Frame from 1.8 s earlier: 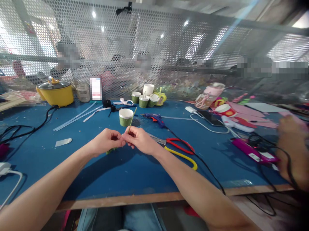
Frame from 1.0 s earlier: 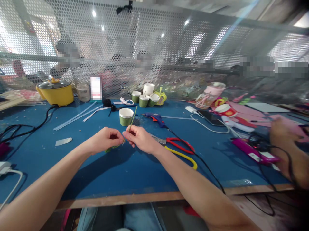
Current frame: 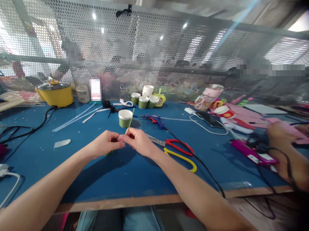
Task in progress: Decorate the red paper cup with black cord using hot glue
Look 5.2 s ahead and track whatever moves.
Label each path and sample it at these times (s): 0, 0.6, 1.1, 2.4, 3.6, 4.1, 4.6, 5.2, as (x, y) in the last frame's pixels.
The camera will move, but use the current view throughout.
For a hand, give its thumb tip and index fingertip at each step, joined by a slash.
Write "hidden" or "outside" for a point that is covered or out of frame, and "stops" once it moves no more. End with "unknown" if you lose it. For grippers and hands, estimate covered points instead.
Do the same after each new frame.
thin green-wrapped stick: (129, 128) (105, 125) (124, 122) (129, 125) (109, 120) (105, 119) (104, 117) (102, 117)
green yarn tangle: (109, 153) (116, 149) (114, 148) (119, 133) stops
blue hot glue gun: (155, 119) (155, 119) (155, 119) (155, 119) (155, 119) (155, 119) (154, 119) (155, 108)
left hand: (127, 143)/(123, 148) (108, 116)/(107, 120) (127, 137)/(122, 141) (127, 143)/(123, 147) (122, 128)/(117, 136) (121, 128)/(119, 133) (120, 127)/(118, 131) (117, 123)/(116, 128)
right hand: (119, 135)/(126, 140) (115, 149)/(113, 148) (126, 127)/(122, 130) (120, 136)/(127, 141) (121, 134)/(124, 138) (127, 126)/(128, 131) (154, 121)/(156, 120) (154, 115)/(155, 119)

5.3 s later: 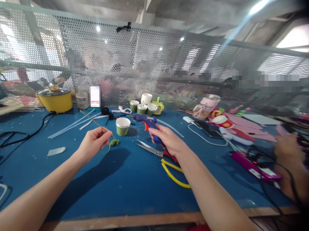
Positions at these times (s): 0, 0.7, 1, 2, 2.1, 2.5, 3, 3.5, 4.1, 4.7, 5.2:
blue hot glue gun: (148, 122) (144, 138) (143, 140) (143, 140) (143, 140) (143, 140) (143, 140) (144, 140) (144, 139) (149, 131) (152, 128)
right hand: (148, 129)/(150, 132) (137, 145)/(140, 150) (136, 146)/(139, 153) (135, 147)/(134, 148) (135, 146)/(134, 148) (136, 147)/(136, 151) (136, 147)/(136, 150) (136, 146)/(144, 156) (136, 146)/(143, 154) (142, 138)/(144, 143) (152, 128)/(155, 137)

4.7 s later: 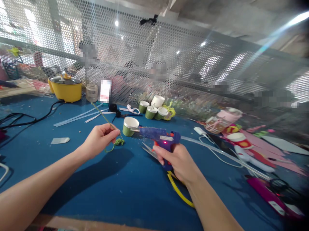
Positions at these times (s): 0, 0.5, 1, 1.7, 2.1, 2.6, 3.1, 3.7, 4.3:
thin green-wrapped stick: (105, 119) (107, 120) (110, 123) (128, 145) (134, 157) (139, 154) (140, 144) (142, 143) (155, 141)
blue hot glue gun: (162, 137) (161, 133) (157, 137) (168, 145) stops
left hand: (120, 131)/(118, 137) (121, 133)/(119, 138) (124, 136)/(120, 143) (135, 166)/(132, 172) (137, 180)/(127, 186) (135, 170)/(127, 174) (131, 162)/(126, 164) (128, 154)/(128, 157) (131, 146)/(125, 141)
right hand: (153, 144)/(155, 149) (161, 134)/(164, 144) (161, 138)/(164, 141) (128, 156)/(124, 152) (134, 171)/(128, 169) (133, 166)/(133, 165) (129, 155)/(132, 157) (129, 150)/(133, 152) (137, 140)/(139, 142)

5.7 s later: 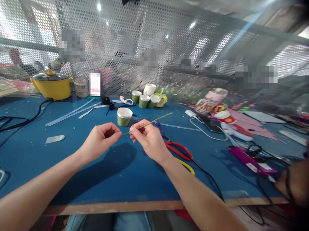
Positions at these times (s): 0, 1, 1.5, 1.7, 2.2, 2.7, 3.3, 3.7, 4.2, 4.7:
thin green-wrapped stick: (147, 124) (146, 126) (142, 126) (143, 127) (145, 125) (143, 126) (143, 126) (141, 127) (148, 125) (138, 127)
left hand: (122, 134)/(119, 137) (120, 137)/(120, 140) (126, 137)/(122, 141) (123, 138)/(121, 140) (123, 139)/(122, 142) (122, 138)/(121, 140) (125, 138)/(122, 141) (124, 140)/(125, 144) (122, 137)/(123, 140) (130, 139)/(127, 143)

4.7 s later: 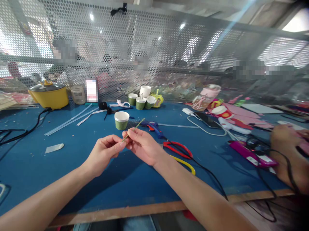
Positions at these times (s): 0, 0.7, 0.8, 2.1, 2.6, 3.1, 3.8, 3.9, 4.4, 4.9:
thin green-wrapped stick: (133, 130) (131, 130) (131, 130) (124, 138) (122, 138) (119, 139) (103, 148) (103, 148) (100, 143) hidden
left hand: (126, 142)/(123, 147) (128, 146)/(123, 150) (127, 147)/(124, 150) (122, 149)/(128, 151) (117, 138)/(119, 141) (115, 136)/(116, 138) (118, 133)/(116, 134) (118, 132)/(116, 134) (114, 129)/(113, 129) (115, 133)/(113, 132)
right hand: (127, 130)/(126, 135) (125, 132)/(128, 140) (126, 132)/(128, 140) (122, 137)/(123, 146) (123, 136)/(125, 142) (122, 139)/(121, 143) (122, 139)/(120, 143) (121, 139)/(120, 145) (118, 143)/(114, 145) (161, 144)/(156, 143)

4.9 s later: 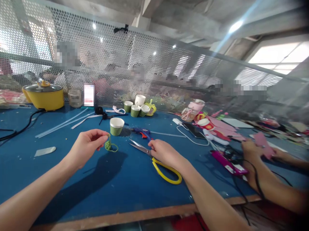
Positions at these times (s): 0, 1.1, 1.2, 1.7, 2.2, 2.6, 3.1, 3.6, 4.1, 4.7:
thin green-wrapped stick: hidden hidden hidden hidden (82, 136) hidden hidden hidden hidden (88, 156)
red and yellow scissors: (154, 155) (154, 155) (154, 155) (152, 155) (120, 148) (108, 156) (110, 152) (109, 153) (108, 153) (129, 151)
left hand: (110, 137)/(109, 136) (111, 140)/(110, 138) (110, 138)/(109, 138) (108, 135)/(108, 135) (98, 123)/(101, 123) (98, 123)/(101, 123) (103, 129)/(105, 130) (101, 130)/(104, 130) (102, 131)/(105, 132) (107, 131)/(105, 132)
right hand: (152, 150)/(147, 149) (151, 134)/(154, 132) (152, 137)/(154, 134) (157, 165)/(152, 146) (138, 149)/(122, 153) (125, 152)/(109, 160) (115, 150)/(108, 156) (117, 149)/(107, 155) (115, 146)/(107, 155) (132, 160)/(129, 149)

